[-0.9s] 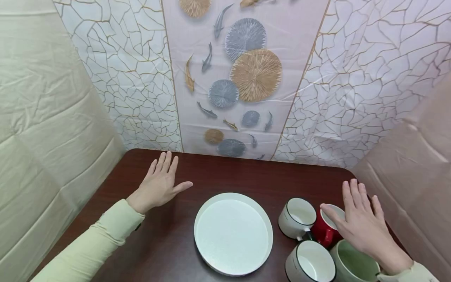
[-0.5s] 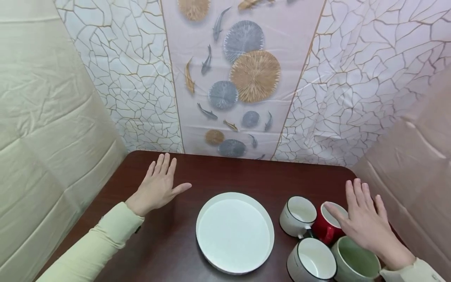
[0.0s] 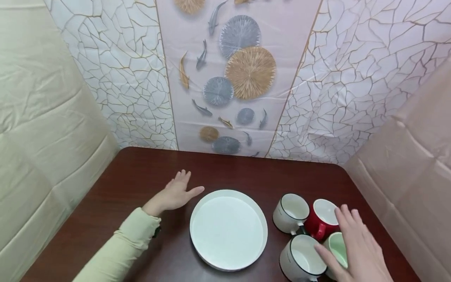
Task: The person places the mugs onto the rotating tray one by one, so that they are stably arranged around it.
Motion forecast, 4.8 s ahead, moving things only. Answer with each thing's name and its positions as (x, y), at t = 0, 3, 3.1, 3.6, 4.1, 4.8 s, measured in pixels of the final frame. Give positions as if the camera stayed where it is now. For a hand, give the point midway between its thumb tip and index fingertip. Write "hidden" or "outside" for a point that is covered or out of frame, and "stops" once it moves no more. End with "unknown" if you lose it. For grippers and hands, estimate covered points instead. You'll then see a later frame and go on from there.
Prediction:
large white mug with black rim: (304, 259) hidden (289, 234) (261, 212) (240, 201) (232, 198)
left hand: (200, 180) (211, 197) stops

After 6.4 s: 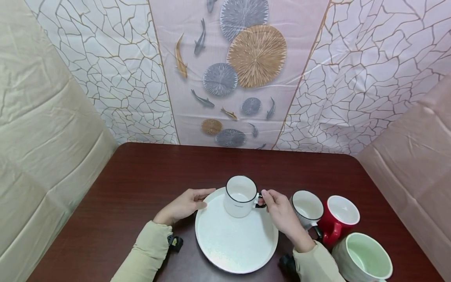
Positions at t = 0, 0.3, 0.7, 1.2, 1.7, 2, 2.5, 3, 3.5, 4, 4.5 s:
large white mug with black rim: (240, 196) (241, 196) (240, 197) (240, 196) (239, 196) (238, 196) (234, 195) (231, 196) (229, 197) (225, 198) (222, 200)
right hand: (264, 195) (265, 191) (266, 187) (291, 196) (320, 218) (322, 219) (320, 221) (318, 226) (314, 227) stops

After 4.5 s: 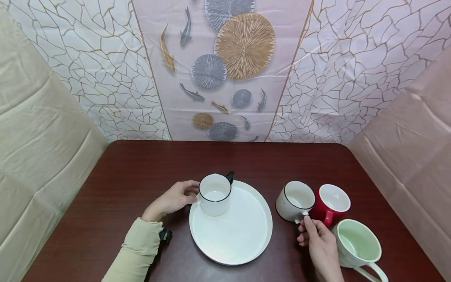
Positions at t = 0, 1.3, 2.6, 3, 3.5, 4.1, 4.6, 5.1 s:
large white mug with black rim: (215, 194) (209, 200) (209, 201) (209, 201) (209, 201) (207, 203) (207, 203) (206, 207)
small white mug with black rim: (295, 201) (261, 193) (238, 191) (237, 190) (237, 190) (235, 189) (235, 189) (231, 188)
right hand: (305, 218) (283, 213) (261, 202) (261, 196) (262, 188) (259, 183) (261, 181) (299, 191)

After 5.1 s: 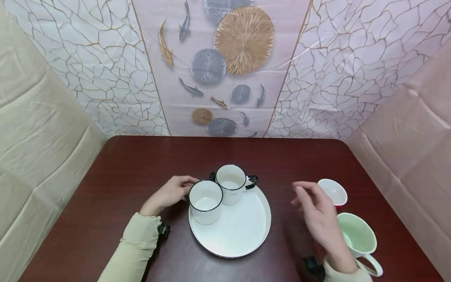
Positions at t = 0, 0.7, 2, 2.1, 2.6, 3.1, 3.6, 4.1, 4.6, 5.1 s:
large white mug with black rim: (206, 202) (206, 211) (209, 218) stops
small white mug with black rim: (230, 183) (222, 183) (215, 185) stops
light green mug: (354, 235) (354, 235) (349, 235) (351, 238) (323, 223) (261, 190) (248, 186) stops
right hand: (298, 186) (389, 229) (371, 260) (375, 262) (352, 249) (287, 205) (271, 199) (268, 199) (268, 196) (305, 191)

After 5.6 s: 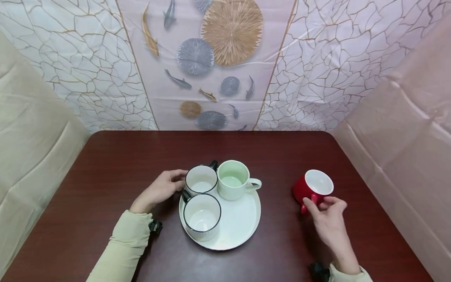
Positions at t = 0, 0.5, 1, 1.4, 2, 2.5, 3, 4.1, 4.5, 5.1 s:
large white mug with black rim: (202, 217) (209, 221) (210, 222) (210, 221) (210, 221) (210, 221) (210, 221) (208, 221) (204, 219) (203, 217)
red mug with white interior: (314, 189) (313, 187) (315, 189) (306, 189) (255, 196) (241, 201) (240, 202) (242, 205) (240, 211) (239, 212)
right hand: (320, 197) (312, 201) (315, 202) (321, 207) (282, 209) (267, 208) (265, 203) (259, 189) (256, 191) (253, 191)

